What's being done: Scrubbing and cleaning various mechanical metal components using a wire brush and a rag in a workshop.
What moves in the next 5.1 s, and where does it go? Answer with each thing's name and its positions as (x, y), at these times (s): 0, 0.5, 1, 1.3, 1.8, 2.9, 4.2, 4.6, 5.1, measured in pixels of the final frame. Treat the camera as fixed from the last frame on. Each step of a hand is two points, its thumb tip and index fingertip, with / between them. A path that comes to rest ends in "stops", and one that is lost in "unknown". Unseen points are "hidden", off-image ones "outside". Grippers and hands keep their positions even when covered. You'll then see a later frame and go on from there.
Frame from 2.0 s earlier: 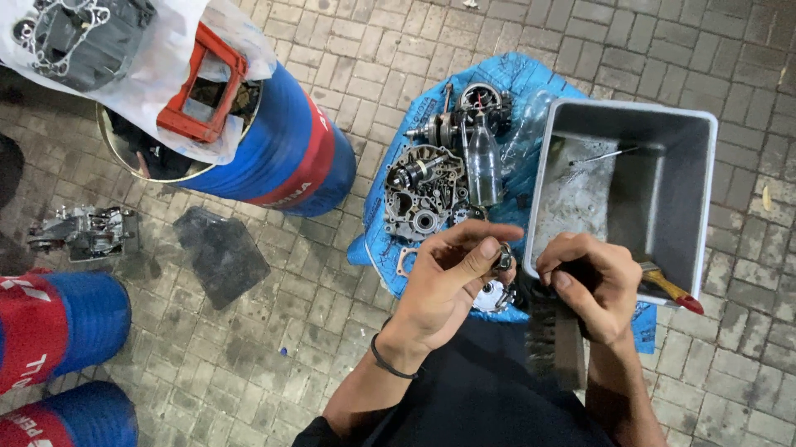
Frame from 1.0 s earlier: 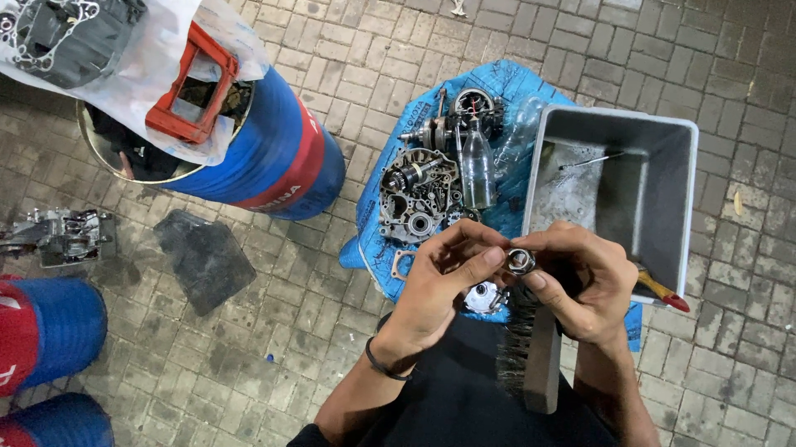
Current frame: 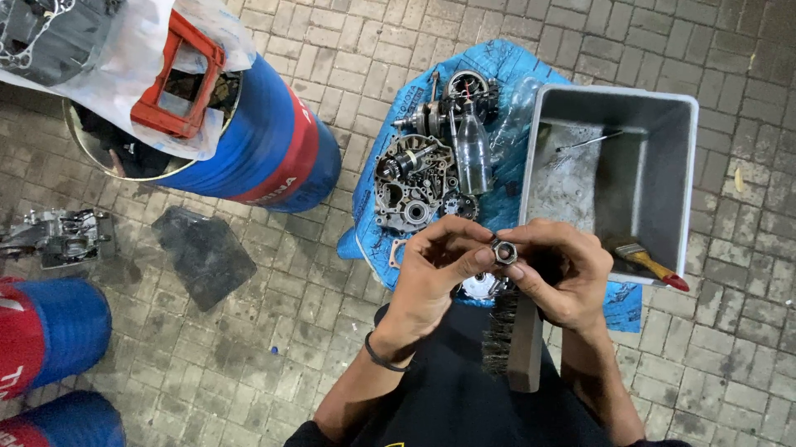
wooden wire brush: (516, 329) (493, 324) (449, 321) (456, 324) (475, 321) (497, 316) (662, 381) (684, 425) (715, 423)
shiny hex nut: (505, 252) (476, 255) (434, 265) (435, 267) hidden hidden hidden hidden hidden
small dark metal part: hidden hidden hidden hidden hidden (472, 225) (598, 334) (620, 381) (605, 367)
left hand: (495, 250)/(489, 236) (474, 257)/(466, 244) (431, 262)/(422, 257) (430, 264)/(429, 259) (482, 278)/(483, 276) (484, 235)/(483, 230) (584, 333)/(601, 327) (579, 361)/(623, 376) (563, 360)/(610, 367)
right hand: (504, 262)/(502, 234) (476, 268)/(469, 239) (437, 272)/(430, 246) (451, 290)/(446, 275) (481, 301)/(488, 302) (508, 299)/(502, 300) (669, 321)/(634, 302) (669, 343)/(651, 352) (697, 341)/(686, 335)

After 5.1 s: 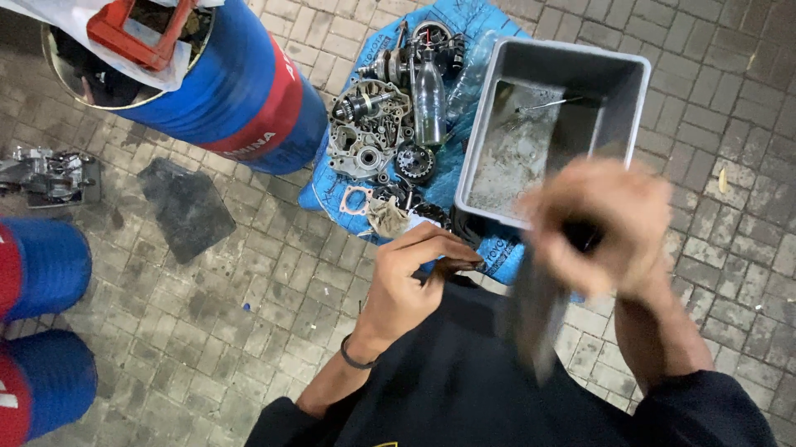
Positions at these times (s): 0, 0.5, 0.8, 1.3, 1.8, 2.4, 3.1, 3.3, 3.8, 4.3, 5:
wooden wire brush: (542, 298) (552, 212) (547, 304) (566, 354) (560, 291) (580, 329) (554, 294) (576, 366) (569, 305) (520, 179) (516, 320)
small dark metal part: (475, 264) (503, 300) (499, 275) (492, 275) (493, 265) (511, 272) (511, 299) (489, 281) (492, 271) (466, 248) (480, 284)
left hand: (443, 261)/(475, 260) (480, 276)/(501, 292) (465, 270)/(501, 264) (488, 266)/(498, 269) (447, 263)/(492, 258) (506, 268)/(507, 271) (504, 293)/(506, 295) (486, 277)/(487, 283) (484, 271)/(487, 271) (459, 255)/(467, 250) (481, 282)/(480, 288)
right hand: (537, 220)/(532, 218) (572, 143)/(545, 134) (536, 227)/(508, 232) (552, 303)/(547, 309) (593, 198)/(573, 215) (563, 252)/(550, 250) (539, 210)/(537, 217) (552, 309)/(532, 290) (593, 293)/(515, 239) (567, 127)/(507, 179) (517, 305)/(512, 298)

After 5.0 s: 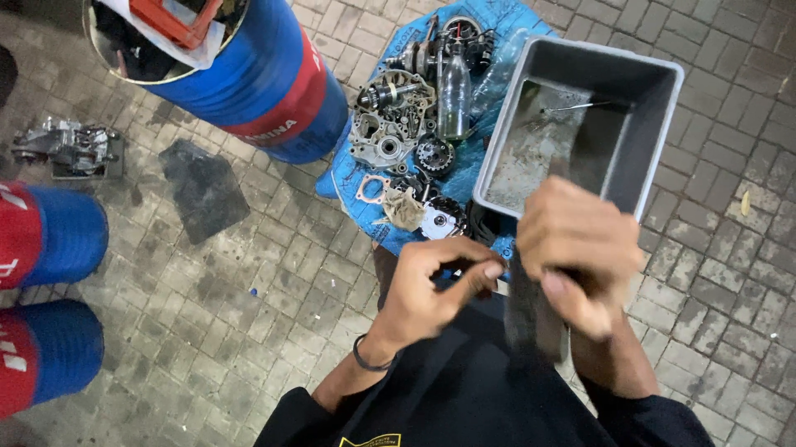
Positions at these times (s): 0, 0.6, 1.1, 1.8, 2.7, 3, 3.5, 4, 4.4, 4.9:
wooden wire brush: (539, 298) (580, 323) (579, 259) (595, 308) (586, 285) (586, 284) (556, 258) (607, 302) (556, 264) (577, 303)
small dark metal part: (500, 267) (515, 262) (525, 275) (528, 267) (521, 278) (517, 272) (520, 284) (518, 264) (520, 276) (525, 262)
left hand: (501, 265)/(499, 272) (510, 263)/(508, 260) (525, 276)/(519, 276) (526, 270)/(521, 268) (518, 279)/(514, 270) (511, 272)/(513, 263) (528, 281)/(530, 274) (515, 267)/(514, 262) (518, 271)/(520, 264) (520, 253)/(526, 247)
right hand: (542, 279)/(534, 278) (575, 306)/(563, 298) (590, 220)/(574, 232) (601, 290)/(582, 284) (590, 267)/(578, 266) (592, 267)/(574, 263) (560, 246)/(542, 250) (609, 281)/(577, 284) (560, 248)/(541, 255) (566, 300)/(555, 295)

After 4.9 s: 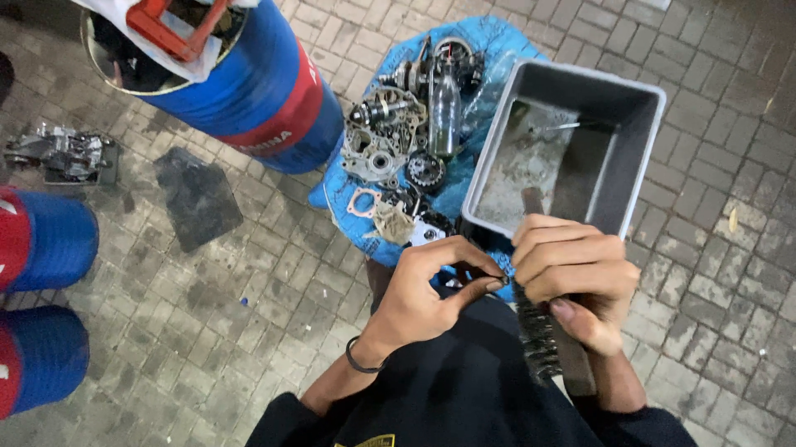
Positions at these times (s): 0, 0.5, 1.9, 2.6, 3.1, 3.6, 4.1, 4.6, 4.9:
wooden wire brush: (552, 323) (551, 278) (545, 302) (540, 274) (532, 276) (551, 310) (548, 270) (543, 276) (548, 280)
small dark metal part: (504, 279) (501, 266) (509, 290) (495, 281) (502, 286) (502, 277) (493, 259) (503, 281) (506, 280)
left hand: (499, 271)/(505, 265) (497, 263)/(499, 258) (505, 291)/(504, 288) (490, 280)/(488, 280) (501, 287)/(496, 284) (499, 275)/(495, 279) (489, 260)/(490, 255) (503, 282)/(505, 273) (503, 282)/(499, 278)
right hand: (541, 320)/(532, 314) (551, 254)/(547, 256) (539, 268)/(538, 275) (552, 243)/(554, 252) (540, 262)/(533, 267) (552, 306)/(540, 295) (542, 248)/(537, 255) (546, 257)/(537, 261) (550, 253)/(540, 262)

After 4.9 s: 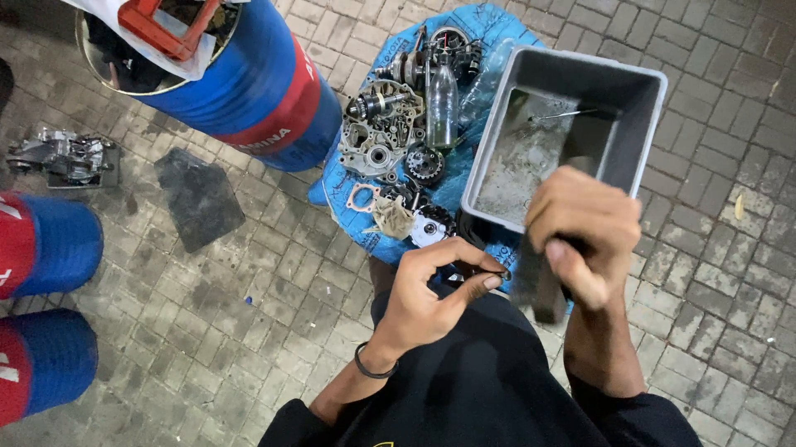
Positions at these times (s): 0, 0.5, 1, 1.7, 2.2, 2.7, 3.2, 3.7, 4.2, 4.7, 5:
wooden wire brush: (545, 273) (563, 314) (543, 283) (582, 341) (534, 261) (532, 257) (539, 307) (522, 239) (521, 262) (582, 282) (552, 223)
small dark metal part: (504, 274) (500, 276) (500, 274) (504, 278) (491, 271) (500, 276) (485, 256) (485, 261) (493, 263) (504, 256) (573, 328)
left hand: (501, 277)/(497, 273) (494, 271)/(493, 281) (498, 278)/(499, 272) (502, 280)/(499, 279) (484, 263)/(480, 288) (497, 276)/(499, 298) (480, 247)/(488, 245) (476, 251)/(487, 253) (489, 260)/(496, 262) (504, 255)/(500, 254) (557, 324)/(574, 323)
right hand: (546, 245)/(538, 255) (568, 314)/(552, 300) (544, 250)/(551, 259) (579, 327)/(559, 316) (530, 229)/(542, 241) (535, 238)/(525, 246) (513, 287)/(520, 290) (521, 215)/(522, 224) (514, 242)/(514, 255) (576, 251)/(562, 264) (556, 216)/(524, 203)

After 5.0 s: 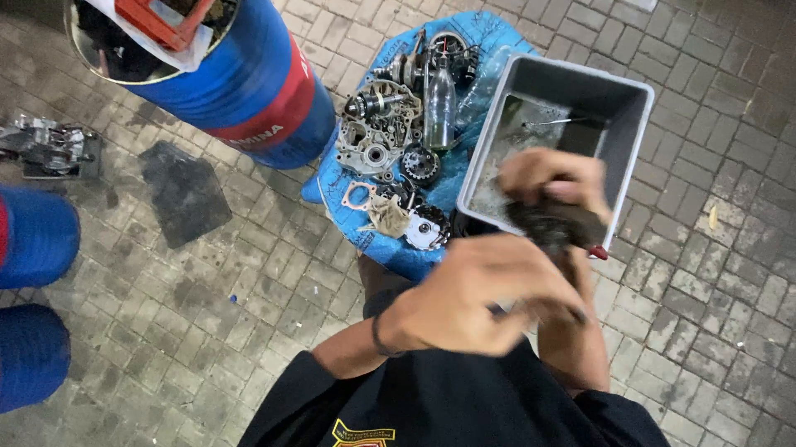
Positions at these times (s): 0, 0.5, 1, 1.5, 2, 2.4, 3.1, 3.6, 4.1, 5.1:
wooden wire brush: (555, 221) (416, 254) (459, 237) (547, 204) (535, 305) (506, 217) (522, 259) (488, 255) (461, 229) (452, 178)
small dark metal part: (580, 318) (597, 295) (616, 271) (502, 244) (495, 259) (473, 255) (475, 267) (464, 275) (442, 230) (429, 201)
left hand: (564, 314)/(580, 313) outside/(728, 433) (591, 278)/(608, 261) (497, 244)/(502, 245) (493, 254)/(492, 254) (466, 255)/(471, 263) (472, 269)/(468, 267) (469, 276)/(459, 274) (437, 229)/(437, 225) (435, 197)/(437, 202)
right hand: (560, 214)/(528, 201) (400, 225)/(393, 238) (590, 232)/(580, 243) (562, 197)/(554, 208) (522, 269)/(525, 269) (486, 208)/(514, 217) (509, 242)/(514, 245) (483, 236)/(487, 247) (457, 204)/(459, 218) (451, 156)/(458, 176)

